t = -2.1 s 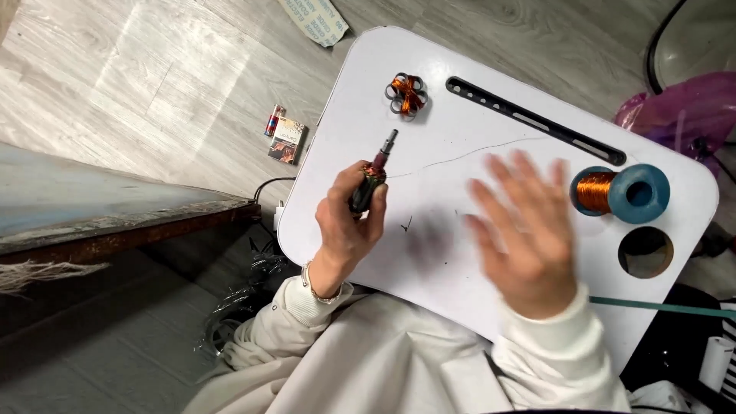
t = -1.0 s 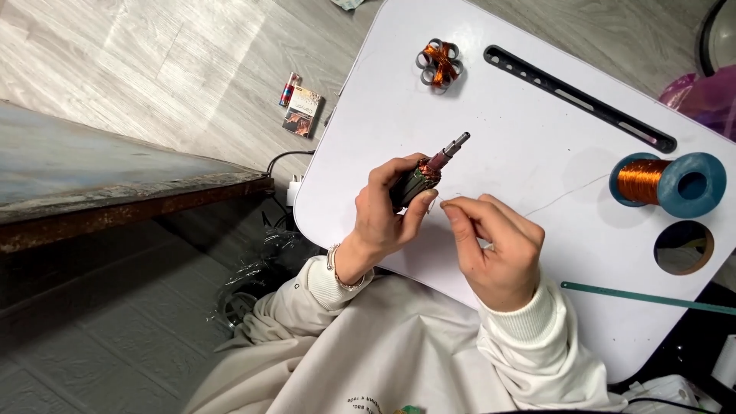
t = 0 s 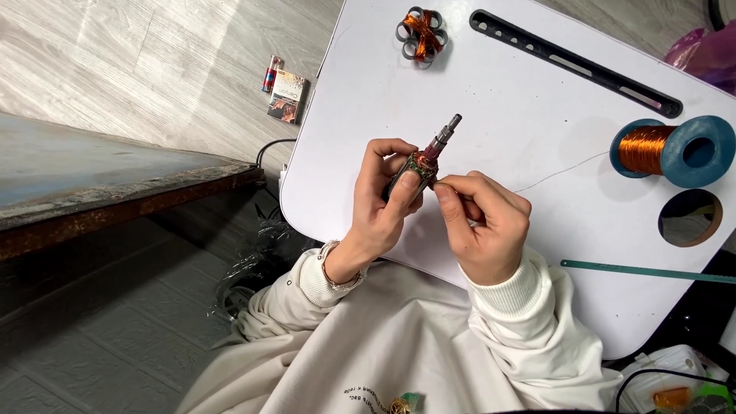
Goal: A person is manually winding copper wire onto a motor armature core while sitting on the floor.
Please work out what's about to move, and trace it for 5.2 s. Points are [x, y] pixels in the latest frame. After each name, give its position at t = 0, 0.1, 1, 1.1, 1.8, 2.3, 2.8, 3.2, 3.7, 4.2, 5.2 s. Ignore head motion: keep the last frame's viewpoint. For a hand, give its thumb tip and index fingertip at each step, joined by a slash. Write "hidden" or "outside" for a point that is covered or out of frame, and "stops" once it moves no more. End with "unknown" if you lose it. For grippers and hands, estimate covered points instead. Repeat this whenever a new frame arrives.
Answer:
motor armature with steel shaft: [414, 173] [414, 173] [419, 177] [418, 178] [426, 176] [429, 178] [431, 176] [433, 185] [415, 158] [436, 166] [446, 181]
thin copper wire strand: [520, 191] [520, 192] [519, 192] [519, 193] [526, 186] [532, 184] [539, 181] [511, 124] [514, 169] [539, 90] [550, 83]
left hand: [408, 172]/[410, 150] [407, 172]/[409, 149] [414, 176]/[420, 154] [419, 179]/[420, 154] [415, 175]/[426, 153] [423, 201]/[431, 150] [418, 194]/[436, 149] [421, 208]/[444, 155] [410, 178]/[421, 131] [429, 190]/[448, 142] [428, 207]/[457, 154]
right hand: [440, 180]/[433, 191] [440, 182]/[432, 193] [445, 178]/[439, 191] [444, 177]/[440, 191] [449, 175]/[445, 191] [456, 172]/[453, 188] [465, 173]/[460, 186] [530, 134]/[527, 139] [553, 191]/[555, 194] [454, 176]/[435, 163] [487, 173]/[500, 155]

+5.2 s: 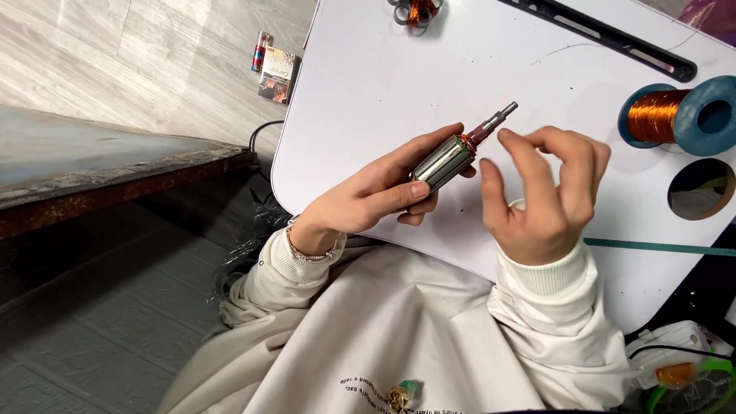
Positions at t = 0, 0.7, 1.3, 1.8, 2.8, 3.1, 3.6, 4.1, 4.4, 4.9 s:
motor armature with steel shaft: [444, 162] [438, 160] [434, 120] [436, 124] [454, 160] [461, 171] [462, 182] [456, 205] [461, 199] [466, 187]
thin copper wire strand: [558, 49] [552, 56] [426, 195] [435, 182] [537, 46] [543, 55] [479, 172] [582, 163] [574, 167] [539, 132]
left hand: [425, 190]/[456, 133] [429, 185]/[460, 132] [427, 161]/[434, 76] [429, 195]/[438, 81] [419, 218]/[458, 123] [412, 226]/[465, 130] [426, 220]/[482, 149] [434, 225]/[487, 187] [457, 215]/[482, 199] [469, 202]/[484, 173]
right hand: [488, 153]/[502, 132] [443, 176]/[430, 162] [429, 208]/[427, 202] [436, 192]/[432, 186] [506, 146]/[540, 72] [513, 147]/[512, 97] [471, 193]/[475, 183] [456, 182]/[468, 198] [474, 167]/[476, 172] [511, 143]/[511, 143]

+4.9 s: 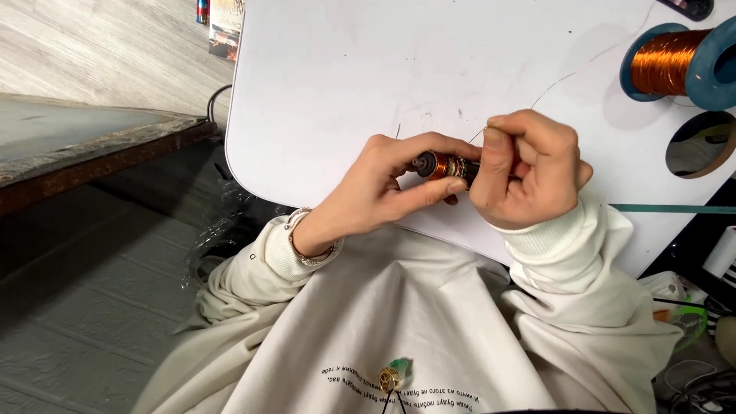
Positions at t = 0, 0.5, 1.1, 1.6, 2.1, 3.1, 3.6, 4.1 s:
motor armature with steel shaft: [454, 168] [415, 151] [421, 145] [431, 142] [426, 146] [421, 144] [421, 157] [425, 159]
thin copper wire strand: [536, 101] [500, 129] [538, 84] [502, 110] [511, 114] [509, 145] [510, 137] [496, 121]
left hand: [458, 185]/[474, 151] [441, 161]/[445, 152] [440, 155]/[442, 123] [454, 144]/[445, 122] [460, 167]/[443, 117] [442, 159]/[441, 109] [452, 181]/[449, 117] [430, 173]/[448, 147]
right hand: [504, 115]/[503, 115] [551, 141]/[557, 124] [443, 201]/[452, 152] [446, 179]/[432, 162] [479, 188]/[470, 178] [513, 188]/[508, 177] [520, 178]/[514, 169] [504, 164]/[502, 158]

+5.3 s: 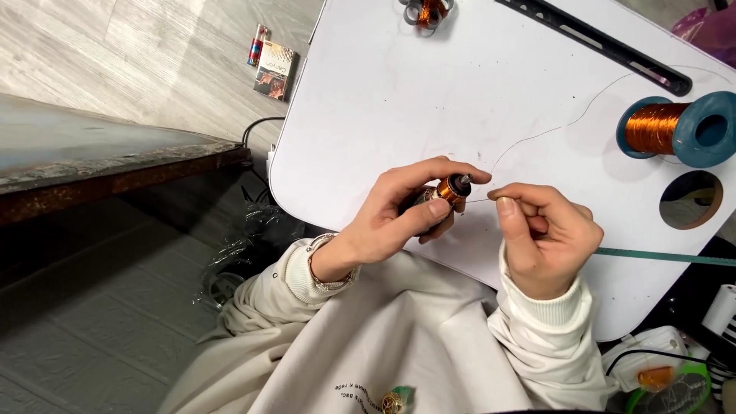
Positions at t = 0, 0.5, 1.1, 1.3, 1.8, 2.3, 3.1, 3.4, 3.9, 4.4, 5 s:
motor armature with steel shaft: [437, 195] [440, 198] [441, 205] [444, 204] [445, 207] [452, 202] [456, 201] [455, 203] [446, 207] stops
thin copper wire strand: [504, 153] [502, 156] [500, 131] [488, 155] [482, 150] [489, 149] [498, 160] [498, 161] [498, 163] [499, 164] [508, 149]
left hand: [440, 202]/[470, 178] [439, 201]/[472, 180] [457, 211]/[473, 172] [458, 211]/[477, 172] [462, 219]/[483, 182] [454, 200]/[482, 176] [460, 215]/[485, 174] [449, 196]/[479, 176] [455, 223]/[482, 186] [455, 212]/[477, 176] [460, 229]/[486, 181]
right hand: [499, 199]/[493, 198] [499, 198]/[493, 197] [470, 213]/[465, 209] [469, 213]/[465, 219] [476, 216]/[479, 222] [474, 213]/[479, 222] [475, 209]/[481, 216] [472, 210]/[475, 218] [469, 217]/[472, 220] [474, 211]/[478, 222] [473, 210]/[477, 222]

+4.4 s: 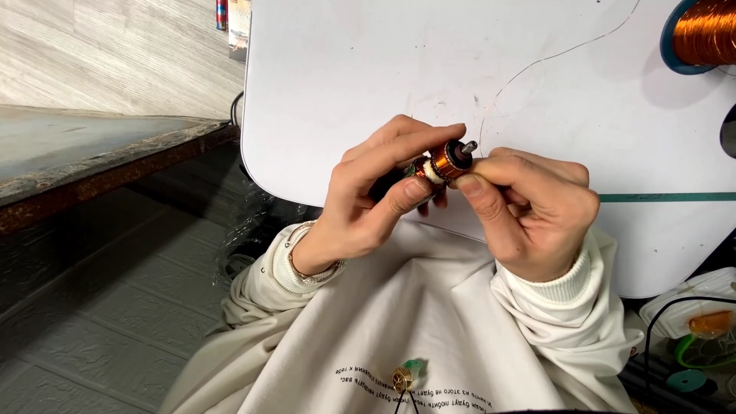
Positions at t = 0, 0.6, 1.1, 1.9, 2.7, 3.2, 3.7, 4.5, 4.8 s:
motor armature with steel shaft: [425, 174] [424, 177] [431, 160] [428, 182] [430, 169] [425, 176] [432, 166] [422, 182] [428, 159]
thin copper wire strand: [485, 115] [495, 94] [497, 94] [496, 95] [492, 108] [502, 115] [508, 120] [512, 121] [542, 81]
left hand: [432, 184]/[456, 136] [441, 204]/[468, 140] [435, 171]/[457, 123] [418, 169]/[465, 141] [425, 175]/[463, 140] [428, 203]/[466, 145] [442, 185]/[462, 136] [450, 209]/[464, 151] [446, 182]/[457, 115]
right hand: [460, 178]/[467, 191] [458, 178]/[466, 190] [464, 165]/[466, 175] [462, 176]/[470, 189] [465, 173]/[473, 186] [459, 177]/[468, 185] [465, 172]/[472, 184] [462, 181]/[470, 191] [462, 164]/[466, 180]

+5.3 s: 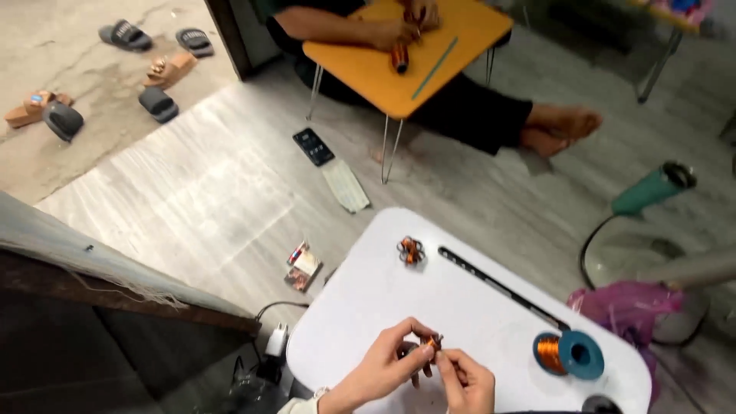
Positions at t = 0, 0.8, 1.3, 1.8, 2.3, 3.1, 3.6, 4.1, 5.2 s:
motor armature with steel shaft: [419, 348] [421, 343] [422, 342] [420, 339] [422, 331] [424, 318] [422, 314] stops
thin copper wire strand: [483, 336] hidden hidden [486, 329] [481, 318] [471, 294] stops
left hand: [430, 351]/[433, 346] [425, 336]/[433, 336] [429, 341]/[434, 340] [428, 335]/[436, 335] [416, 315]/[422, 332] [421, 309]/[441, 301] [427, 318]/[444, 307] [428, 309]/[441, 298] [423, 316]/[441, 307]

